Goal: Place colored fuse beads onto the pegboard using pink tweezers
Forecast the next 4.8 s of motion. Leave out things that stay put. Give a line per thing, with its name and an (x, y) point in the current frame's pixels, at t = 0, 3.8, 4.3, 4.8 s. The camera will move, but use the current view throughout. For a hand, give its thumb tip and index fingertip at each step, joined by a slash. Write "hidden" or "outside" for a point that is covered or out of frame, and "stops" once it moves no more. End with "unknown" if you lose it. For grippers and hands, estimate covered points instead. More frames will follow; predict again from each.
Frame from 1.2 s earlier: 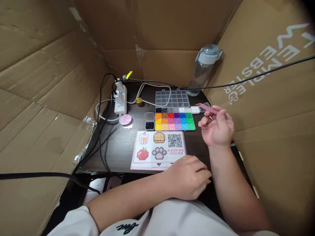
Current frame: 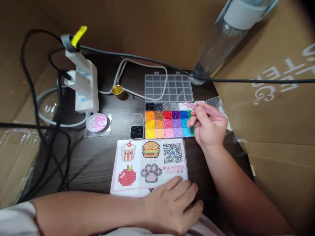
pink tweezers: (204, 109) (192, 107) stops
right hand: (198, 106)/(196, 104) (182, 109)/(179, 106) (183, 107)/(181, 106) (187, 105)/(184, 103)

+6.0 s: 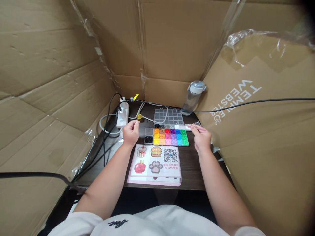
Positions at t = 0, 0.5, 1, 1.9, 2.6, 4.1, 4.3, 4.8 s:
pink tweezers: (197, 128) (196, 152) (189, 162) (186, 157) (187, 156) (188, 156) (186, 157) (185, 157)
left hand: (138, 123)/(140, 123) (139, 124)/(135, 134) (140, 124)/(138, 134) (143, 133)/(137, 136) stops
right hand: (190, 126)/(190, 125) (192, 150)/(192, 149) (182, 162)/(180, 160) (180, 157)/(180, 154) (180, 155)/(180, 153) (180, 155)/(178, 154) (179, 157)/(177, 155) (177, 158)/(175, 157)

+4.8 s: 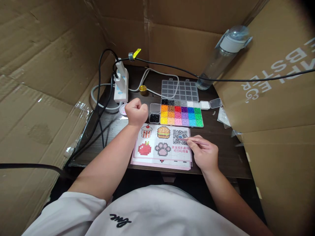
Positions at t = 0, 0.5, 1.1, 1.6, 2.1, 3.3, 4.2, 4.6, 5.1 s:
pink tweezers: (198, 141) (198, 141) (198, 141) (198, 141) (198, 142) hidden (197, 101) stops
left hand: (143, 108)/(136, 111) (143, 108)/(137, 111) (143, 108)/(137, 111) (143, 108)/(137, 111) (143, 108)/(138, 111) (141, 108)/(135, 112) (143, 107)/(137, 111) (145, 102)/(136, 111) (145, 101)/(137, 110)

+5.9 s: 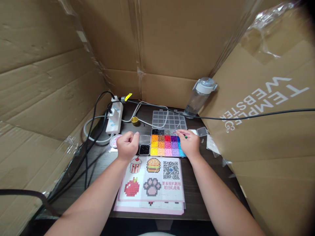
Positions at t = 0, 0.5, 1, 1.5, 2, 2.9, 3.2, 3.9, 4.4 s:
pink tweezers: (185, 134) (184, 133) (184, 134) (184, 134) (185, 134) (187, 136) (190, 140) (191, 183) (191, 183)
right hand: (178, 132)/(176, 132) (178, 131)/(176, 131) (177, 131)/(175, 132) (177, 131)/(175, 132) (178, 131)/(177, 131) (180, 134)/(178, 134) (180, 136)/(180, 136) (182, 180)/(179, 178) (181, 181)/(179, 178)

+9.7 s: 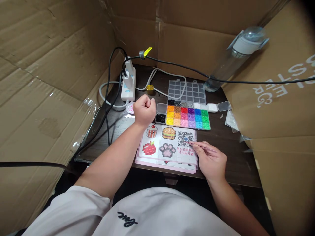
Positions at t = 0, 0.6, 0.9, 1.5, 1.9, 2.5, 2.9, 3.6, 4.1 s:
left hand: (153, 101)/(145, 109) (154, 101)/(145, 109) (153, 99)/(143, 109) (151, 97)/(145, 113) (151, 96)/(146, 114) (151, 96)/(147, 113) (151, 96)/(146, 113) stops

